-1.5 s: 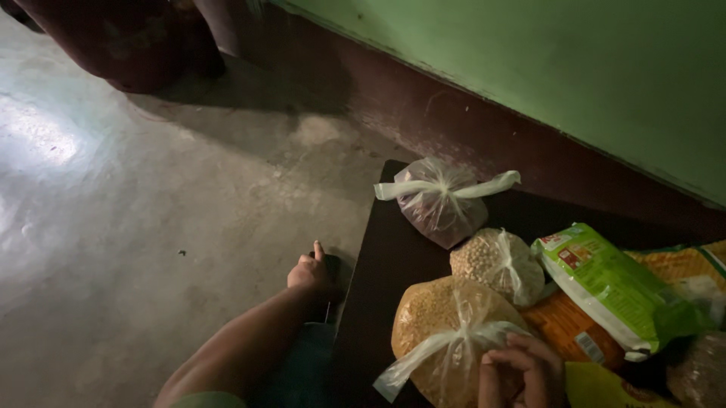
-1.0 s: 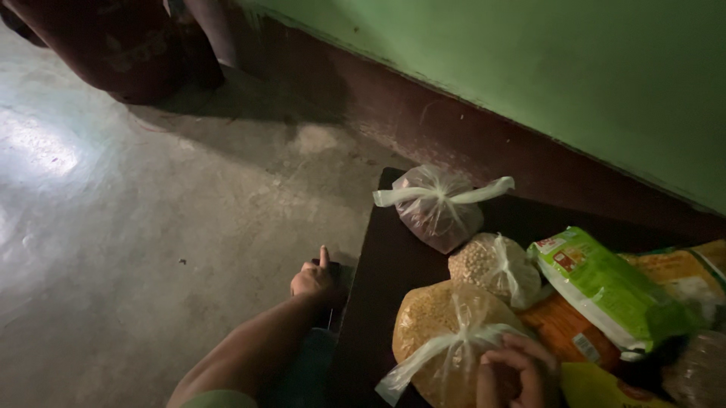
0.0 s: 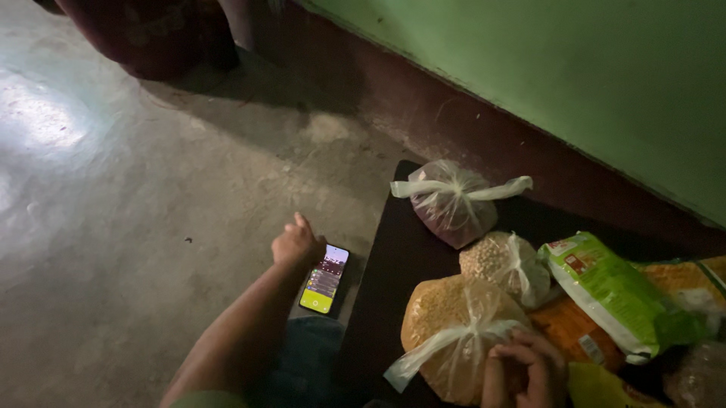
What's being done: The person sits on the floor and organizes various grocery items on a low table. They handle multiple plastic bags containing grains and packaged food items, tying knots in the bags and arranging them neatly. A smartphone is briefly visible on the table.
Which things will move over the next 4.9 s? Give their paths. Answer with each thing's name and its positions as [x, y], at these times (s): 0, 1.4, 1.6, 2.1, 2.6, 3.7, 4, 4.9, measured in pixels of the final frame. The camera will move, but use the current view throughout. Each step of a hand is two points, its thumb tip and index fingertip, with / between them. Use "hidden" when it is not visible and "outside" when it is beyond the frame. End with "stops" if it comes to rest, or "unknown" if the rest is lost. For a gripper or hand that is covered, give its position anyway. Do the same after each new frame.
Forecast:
large knotted bag of yellow lentils: [459, 335] [465, 350] [467, 355] [461, 354] [465, 351] [461, 350] [464, 355] [471, 351]
left hand: [323, 238]/[296, 214] [455, 358]/[458, 326] [462, 355]/[462, 328] [446, 356]/[444, 337] [444, 342]/[435, 324] [458, 350]/[437, 347] [456, 358]/[443, 336] [446, 321]/[456, 315]
right hand: [492, 354]/[501, 355] [505, 350]/[519, 343] [492, 355]/[511, 338] [505, 349]/[521, 325] [519, 356]/[533, 342] [515, 355]/[521, 332] [514, 362]/[524, 344] [530, 345]/[517, 348]

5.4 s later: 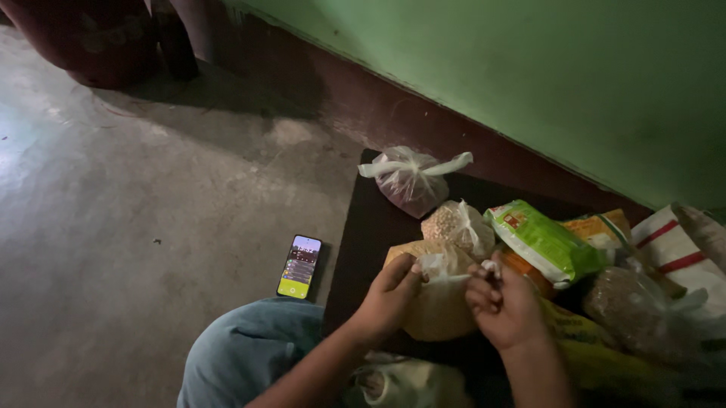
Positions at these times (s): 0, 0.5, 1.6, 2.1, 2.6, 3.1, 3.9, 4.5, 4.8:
green food packet: [544, 241] [544, 241] [544, 241] [544, 241] [533, 235] [523, 221] [491, 184] [496, 184] [498, 185]
left hand: [419, 268]/[425, 276] [421, 266]/[426, 276] [343, 231]/[352, 245] [354, 228]/[354, 231] [353, 226]/[353, 227] [355, 228]/[357, 228] [362, 230]/[363, 231] stops
right hand: [500, 257]/[493, 265] [503, 251]/[504, 261] [486, 328]/[486, 325] [475, 315]/[488, 311] [528, 227]/[563, 212] [539, 193]/[542, 199] [502, 186]/[514, 164] [527, 217]/[533, 182] [531, 215]/[537, 197]

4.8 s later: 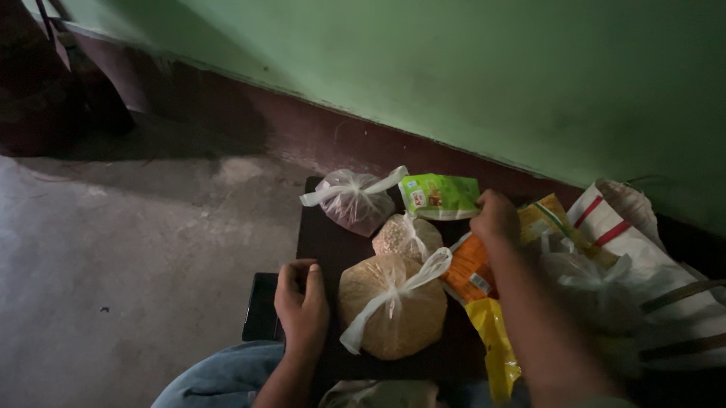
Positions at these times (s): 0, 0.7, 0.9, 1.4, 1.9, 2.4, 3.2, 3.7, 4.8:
large knotted bag of yellow lentils: [392, 305] [392, 305] [392, 305] [398, 322] [397, 327] [394, 322] [392, 307] stops
small knotted bag of pale grains: [407, 239] [399, 238] [396, 237] [363, 255] [337, 256] stops
orange food packet: [470, 267] [470, 267] [470, 267] [470, 267] [470, 267] [470, 267] [470, 267] [504, 254] [460, 243]
left hand: [314, 267]/[314, 266] [318, 266]/[316, 265] [337, 277]/[330, 267] [354, 290]/[346, 292] [343, 283]/[336, 289] [350, 284]/[342, 285] [369, 294]/[358, 293] stops
right hand: [479, 221]/[482, 202] [406, 239]/[422, 213] [397, 249]/[414, 216] [372, 258]/[360, 239] [360, 254]/[349, 234] [408, 329]/[435, 294] [422, 287]/[427, 264] [458, 278]/[470, 273] [462, 273]/[461, 268]

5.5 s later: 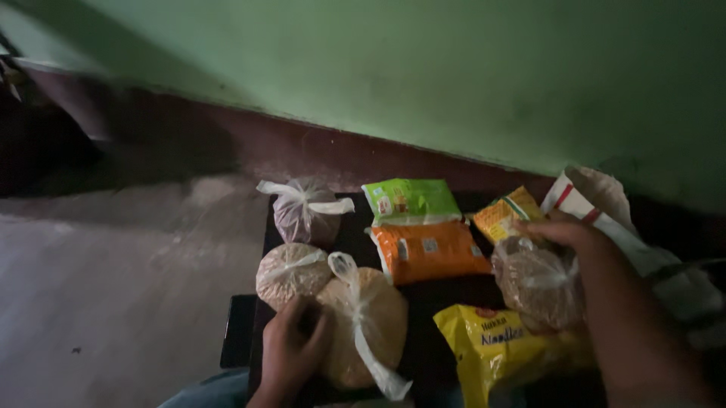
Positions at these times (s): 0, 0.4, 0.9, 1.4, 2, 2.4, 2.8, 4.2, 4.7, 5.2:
yellow packet with green stripe: [510, 218] [509, 214] [504, 210] [501, 209] [506, 214] [526, 228] stops
knotted bag of brown grains: [541, 287] [541, 287] [541, 287] [541, 287] [541, 287] [541, 287] [530, 292] [457, 198] [467, 203] [467, 203]
tiny clear bag of brown spice: [508, 250] [508, 250] [508, 250] [508, 250] [508, 250] [508, 250] [508, 250] [508, 250] [493, 267] [497, 266]
right hand: [515, 225]/[544, 219] [514, 207]/[532, 218] [510, 201]/[538, 212] [514, 200]/[530, 217] [524, 198]/[545, 207] [520, 236]/[524, 228] [544, 285]/[542, 272] [481, 188]/[487, 182] [480, 274]/[504, 263] [498, 278]/[506, 270]

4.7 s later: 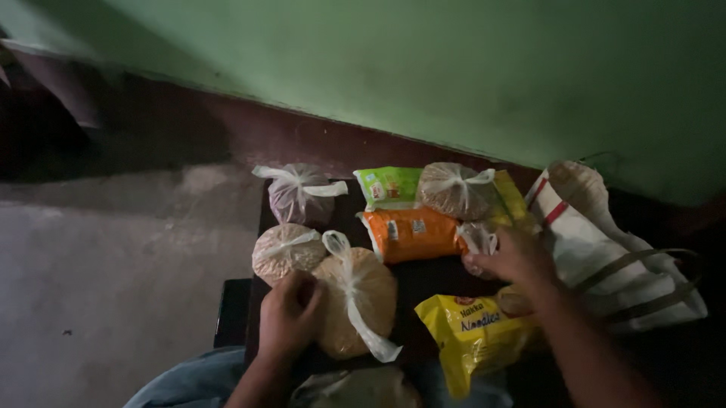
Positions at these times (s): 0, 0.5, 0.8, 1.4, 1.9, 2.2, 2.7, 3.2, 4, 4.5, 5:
tiny clear bag of brown spice: [480, 249] [483, 250] [486, 251] [543, 226] [515, 260] stops
yellow Hakka noodles packet: [485, 332] [485, 332] [485, 332] [485, 332] [485, 332] [485, 332] [485, 332] [485, 332] [499, 309] stops
right hand: [467, 258]/[490, 249] [484, 262]/[492, 255] [485, 256]/[496, 251] [566, 224]/[569, 209] [528, 246]/[534, 240] [522, 248]/[531, 233] [522, 243]/[534, 220] [509, 261]/[516, 243] [474, 309]/[511, 282] [481, 311]/[512, 288] [474, 328]/[494, 318]

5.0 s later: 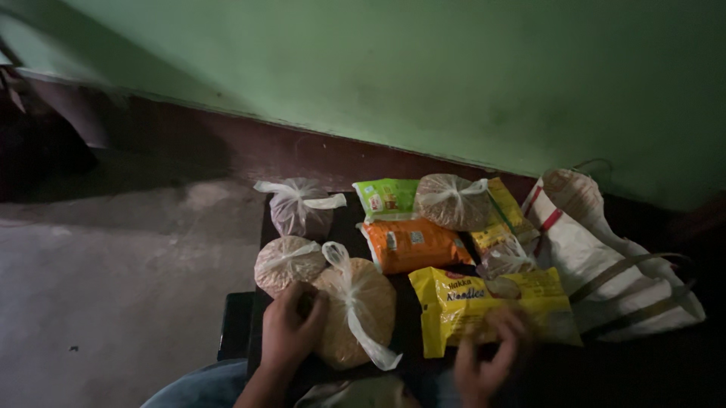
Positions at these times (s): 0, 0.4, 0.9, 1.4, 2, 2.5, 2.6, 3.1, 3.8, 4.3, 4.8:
left hand: [323, 298]/[314, 298] [324, 302]/[315, 302] [324, 313]/[321, 303] [340, 323]/[334, 303] [335, 320]/[332, 308] [324, 319]/[319, 308] [319, 319]/[313, 307] [333, 328]/[341, 293] [332, 336]/[336, 307] [311, 310]/[315, 304] [312, 329]/[310, 307]
right hand: [469, 323]/[487, 313] [379, 292]/[376, 284] [365, 304]/[367, 296] [358, 315]/[358, 298] [360, 305]/[361, 302] [380, 297]/[380, 298] [382, 295]/[384, 296] [353, 310]/[361, 299] [356, 314]/[357, 303] [388, 294]/[384, 297] [370, 310]/[379, 302]

